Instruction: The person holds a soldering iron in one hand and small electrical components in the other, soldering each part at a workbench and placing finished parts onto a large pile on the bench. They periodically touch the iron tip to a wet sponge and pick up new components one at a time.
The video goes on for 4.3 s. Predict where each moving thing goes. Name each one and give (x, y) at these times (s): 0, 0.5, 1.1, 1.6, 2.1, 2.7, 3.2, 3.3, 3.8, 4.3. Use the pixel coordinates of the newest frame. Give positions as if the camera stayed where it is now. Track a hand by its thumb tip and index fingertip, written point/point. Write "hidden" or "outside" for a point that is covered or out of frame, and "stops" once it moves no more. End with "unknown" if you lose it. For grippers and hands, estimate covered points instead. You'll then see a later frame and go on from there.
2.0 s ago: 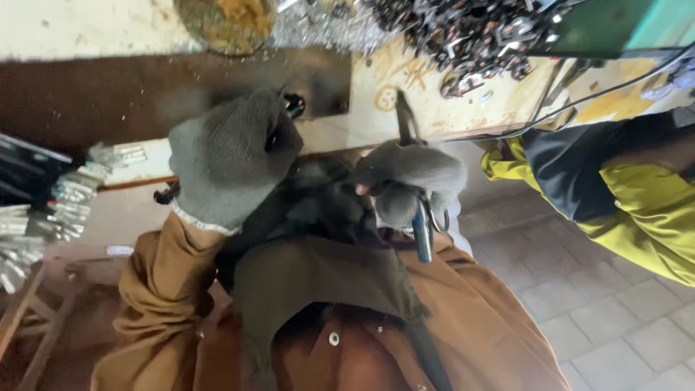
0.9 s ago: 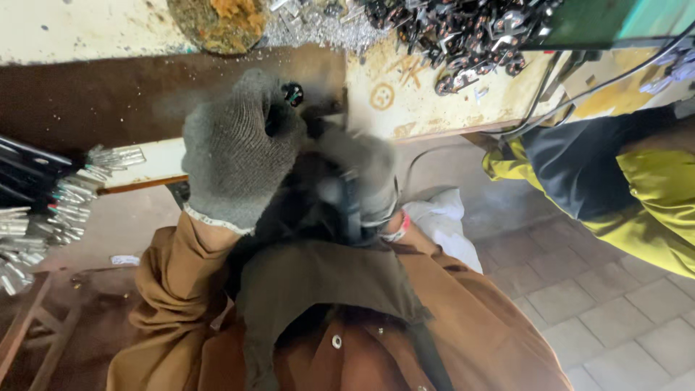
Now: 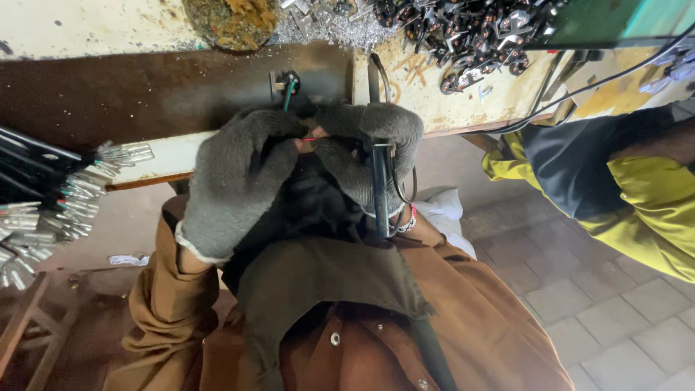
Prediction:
blue-handled soldering iron: (380, 150) (385, 154) (361, 142) (354, 128) (349, 134) (347, 128) (355, 167) (355, 166) (355, 166) (350, 169)
black cable with colored wires: (271, 141) (252, 130) (231, 130) (266, 128) (267, 129) (269, 121) (274, 124) (275, 124) (274, 133) hidden
round black contact plate: (289, 83) (255, 73) (240, 84) (294, 100) stops
left hand: (288, 148)/(294, 131) (254, 119)/(246, 110) (259, 135)/(255, 123) (284, 120)/(279, 106) (281, 129)/(282, 116) (289, 123)/(276, 106) (282, 117)/(279, 105) (288, 114)/(282, 108) (288, 121)/(284, 111) (289, 114)/(284, 108)
right hand: (324, 143)/(324, 131) (331, 130)/(332, 117) (317, 120)/(335, 109) (309, 118)/(321, 95) (297, 133)/(330, 96) (294, 123)/(329, 93) (330, 159)/(339, 141) (325, 164)/(335, 141) (330, 160)/(334, 140) (327, 167)/(331, 145)

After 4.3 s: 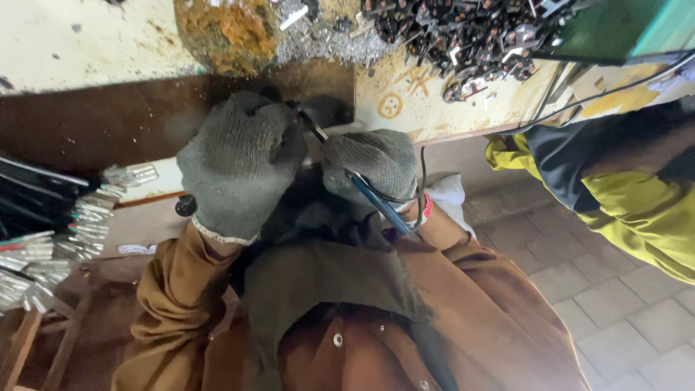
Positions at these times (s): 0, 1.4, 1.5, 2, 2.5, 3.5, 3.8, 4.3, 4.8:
blue-handled soldering iron: (352, 174) (360, 146) (382, 160) (356, 119) (358, 136) (395, 115) (388, 125) (435, 127) (365, 156)
black cable with colored wires: hidden (236, 138) (238, 138) (232, 135) (253, 132) hidden hidden hidden hidden
round black contact plate: (292, 108) (255, 111) (256, 111) (254, 105) (271, 107) hidden hidden hidden hidden
round black contact plate: hidden hidden (333, 71) (321, 67) (320, 73) (320, 83) stops
black cable with colored wires: hidden hidden hidden hidden hidden hidden hidden (334, 165) (259, 162)
left hand: (290, 125)/(285, 121) (250, 125)/(246, 120) (249, 122)/(245, 119) (250, 122)/(247, 119) (273, 128)/(263, 115) (259, 156)/(239, 120) (291, 239)/(284, 208) (270, 224)/(271, 197) (256, 165)/(253, 158)
right hand: (329, 172)/(332, 150) (345, 111)/(340, 100) (349, 121)/(362, 134) (308, 93)/(351, 81) (332, 127)/(337, 101) (359, 112)/(367, 99) (362, 118)/(382, 103) (385, 121)/(371, 106) (342, 135)/(338, 128)

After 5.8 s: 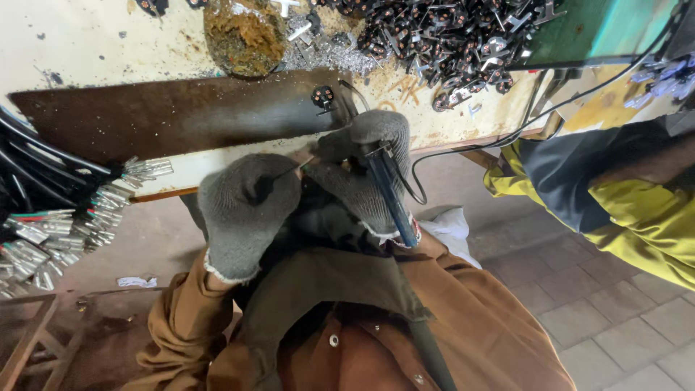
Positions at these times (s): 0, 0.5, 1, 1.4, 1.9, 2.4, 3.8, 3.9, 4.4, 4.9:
blue-handled soldering iron: (377, 159) (371, 151) (368, 149) (363, 184) (362, 185) (351, 185) (360, 174) (361, 175) (364, 182) (399, 170)
round black contact plate: (323, 97) (320, 111) (304, 116) (305, 118) (305, 118) (307, 118) (303, 114) (306, 115) (304, 117) (285, 129)
black cable with colored wires: (280, 176) (187, 113) (281, 138) (286, 139) (285, 137) hidden hidden hidden hidden (268, 148)
left hand: (290, 168)/(288, 163) (193, 94)/(201, 91) (288, 134)/(287, 121) (287, 132)/(288, 125) (287, 133)/(287, 127) (301, 132)/(297, 128) (303, 139)/(297, 128) (301, 137)/(297, 130) (300, 137)/(296, 133) (274, 140)/(271, 140)
right hand: (318, 164)/(334, 150) (328, 134)/(339, 105) (323, 170)/(356, 124) (342, 179)/(346, 161) (343, 179)/(344, 159) (328, 192)/(332, 166) (334, 165)/(345, 147) (333, 167)/(345, 149) (342, 183)/(352, 162) (351, 157)/(353, 147)

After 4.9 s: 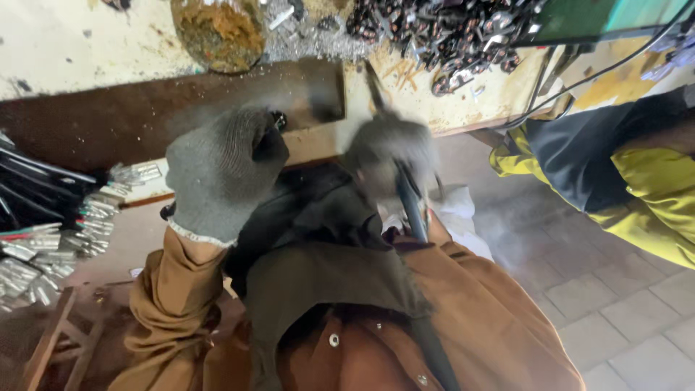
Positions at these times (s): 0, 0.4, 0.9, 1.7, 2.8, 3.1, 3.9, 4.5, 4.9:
blue-handled soldering iron: (399, 157) (402, 181) (334, 127) (369, 141) (371, 131) (380, 159) (347, 147) (347, 139) (347, 139)
round black contact plate: (277, 121) (288, 122) (287, 118) (286, 112) (286, 112) (257, 114) (293, 120) (294, 110) (295, 107)
black cable with colored wires: (261, 141) (272, 149) (270, 149) (266, 148) (267, 146) (260, 151) (275, 154) (278, 152) (276, 133)
left hand: (266, 133)/(262, 134) (285, 133)/(275, 139) (295, 144)/(274, 125) (283, 148)/(287, 136) (291, 144)/(289, 134) (265, 137)/(261, 127) (285, 157)/(286, 145) (286, 144)/(284, 131) (283, 131)/(283, 113)
right hand: (348, 145)/(350, 134) (357, 151)/(351, 139) (306, 128)/(316, 93) (304, 145)/(320, 125) (308, 142)/(327, 116) (320, 141)/(329, 130) (310, 149)/(323, 119) (299, 149)/(325, 114) (298, 133)/(320, 104)

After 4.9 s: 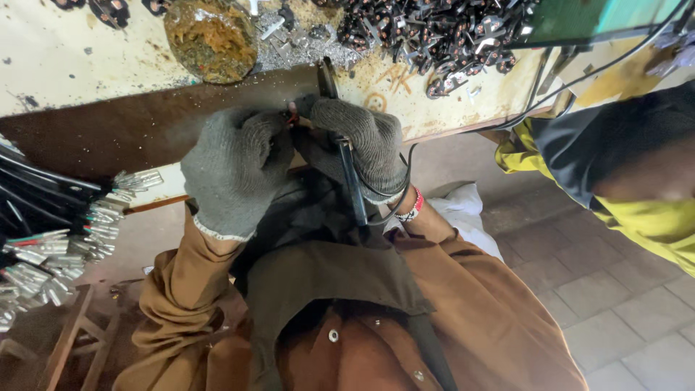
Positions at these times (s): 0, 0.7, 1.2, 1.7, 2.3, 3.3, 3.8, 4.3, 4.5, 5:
blue-handled soldering iron: (343, 143) (355, 173) (351, 175) (355, 169) (355, 172) (398, 128) (360, 153) (384, 143) (384, 150) (338, 148)
round black contact plate: (291, 113) (289, 116) (291, 115) (291, 116) (291, 119) (252, 121) (253, 116) (272, 120) (291, 121) hidden
black cable with colored wires: (274, 139) (278, 142) (280, 147) hidden hidden (242, 146) (238, 145) (258, 151) (280, 151) hidden
round black contact plate: hidden hidden hidden hidden hidden (326, 97) (324, 97) (308, 91) stops
left hand: (280, 136)/(280, 120) (285, 137)/(282, 123) (290, 132)/(283, 131) (290, 137)/(288, 131) (292, 137)/(286, 134) (246, 133)/(244, 131) (247, 135)/(242, 143) (269, 134)/(256, 139) (284, 139)/(272, 140) (298, 143)/(283, 128)
right hand: (295, 138)/(315, 110) (328, 166)/(334, 148) (324, 173)/(331, 153) (323, 170)/(325, 151) (328, 172)/(335, 158) (365, 91)/(375, 101) (359, 110)/(361, 90) (353, 145)/(359, 121) (363, 157)/(360, 139) (310, 123)/(313, 114)

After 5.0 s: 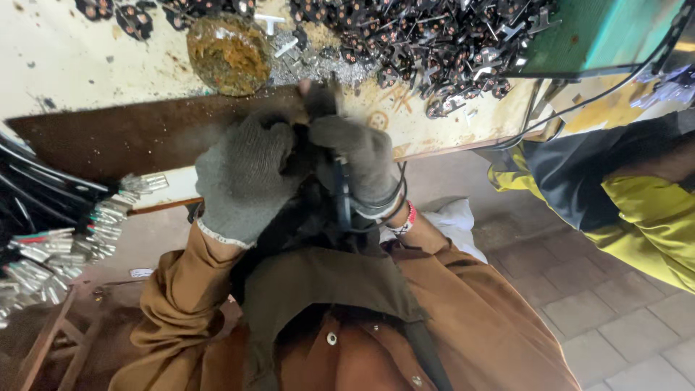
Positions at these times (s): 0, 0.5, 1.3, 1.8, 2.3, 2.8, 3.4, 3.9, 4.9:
blue-handled soldering iron: (340, 161) (383, 134) (380, 139) (408, 142) (410, 176) (371, 174) (365, 173) (375, 156) (364, 153)
black cable with colored wires: hidden hidden hidden (296, 214) (271, 171) (276, 176) (295, 201) (292, 182) (192, 87)
left hand: (302, 154)/(289, 140) (179, 149)/(164, 118) (134, 234)/(94, 209) (255, 252)/(263, 220) (271, 180)/(267, 172) (278, 183)/(274, 166) (290, 192)/(297, 191) (300, 188)/(298, 178) (194, 80)/(195, 75)
right hand: (314, 136)/(318, 128) (359, 114)/(370, 96) (344, 120)/(357, 101) (387, 137)/(373, 123) (350, 137)/(354, 142) (303, 171)/(335, 152) (307, 190)/(321, 163) (318, 175)/(331, 146) (315, 145)/(341, 115)

